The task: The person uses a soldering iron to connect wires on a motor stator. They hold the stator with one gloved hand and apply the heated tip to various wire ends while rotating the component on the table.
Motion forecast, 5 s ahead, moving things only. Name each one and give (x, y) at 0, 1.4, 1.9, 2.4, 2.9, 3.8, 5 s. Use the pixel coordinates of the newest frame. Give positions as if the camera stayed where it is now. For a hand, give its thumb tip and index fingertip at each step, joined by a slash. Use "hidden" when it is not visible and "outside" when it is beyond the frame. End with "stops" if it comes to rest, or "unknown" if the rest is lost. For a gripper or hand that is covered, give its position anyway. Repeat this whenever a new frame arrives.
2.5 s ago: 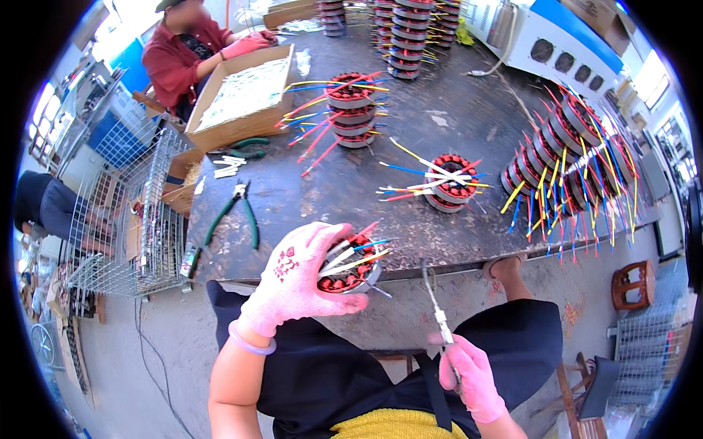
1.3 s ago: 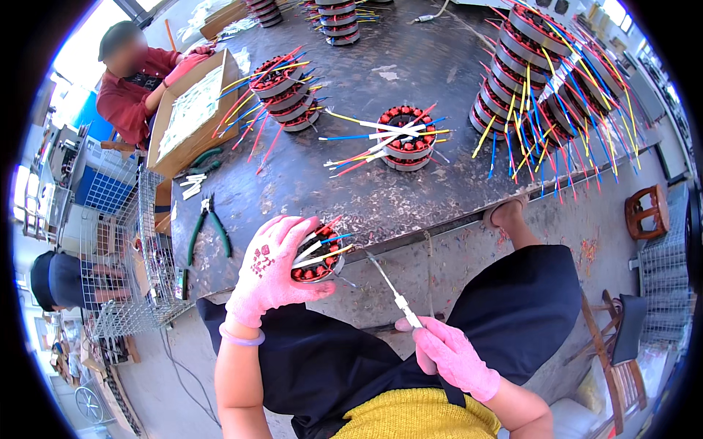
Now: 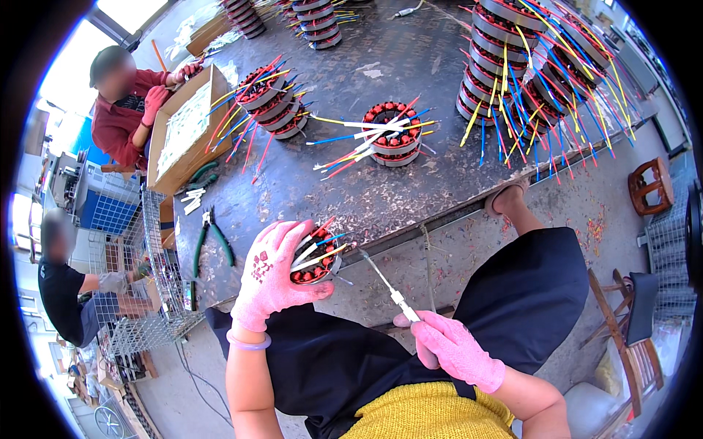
motor stator with red windings and colored leads: (311, 256) hidden (310, 256) (311, 257) (310, 256) (308, 257) (301, 243)

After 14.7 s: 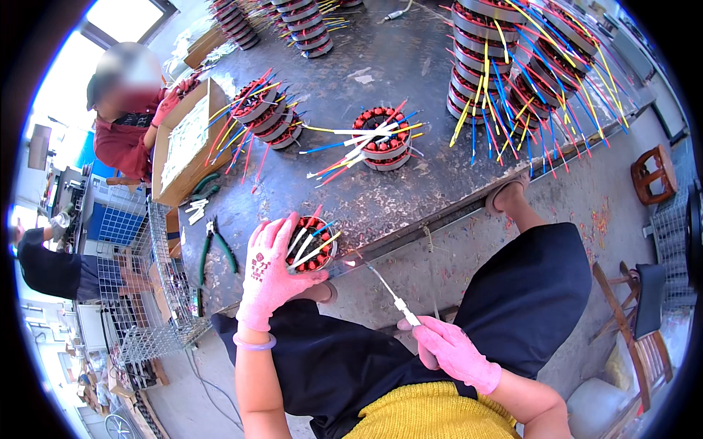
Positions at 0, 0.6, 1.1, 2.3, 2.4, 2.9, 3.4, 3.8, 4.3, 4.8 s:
left hand: (320, 276)/(296, 216) (318, 280)/(309, 220) stops

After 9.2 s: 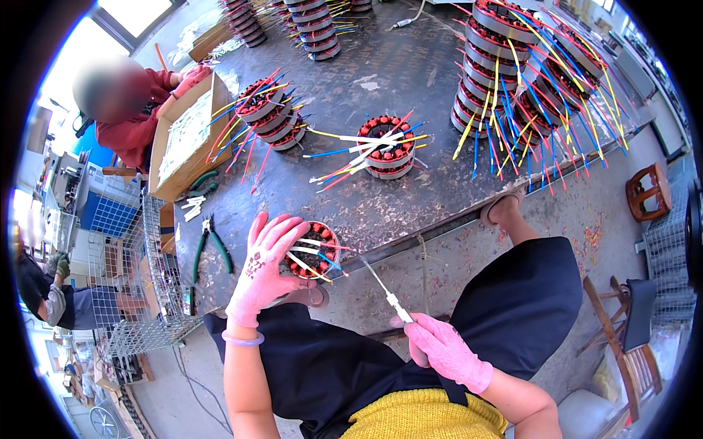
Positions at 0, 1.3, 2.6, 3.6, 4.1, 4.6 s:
motor stator with red windings and colored leads: (311, 250) (310, 250) hidden (311, 252) (311, 252) (294, 250)
soldering torch with white handle: (397, 305) (397, 305) (396, 306) (396, 306) (399, 305) (429, 295)
right hand: (409, 327)/(392, 327) (410, 327)/(392, 325) (409, 328)/(392, 329) (409, 327)/(391, 323) (411, 327)/(393, 326) (439, 319)/(421, 313)

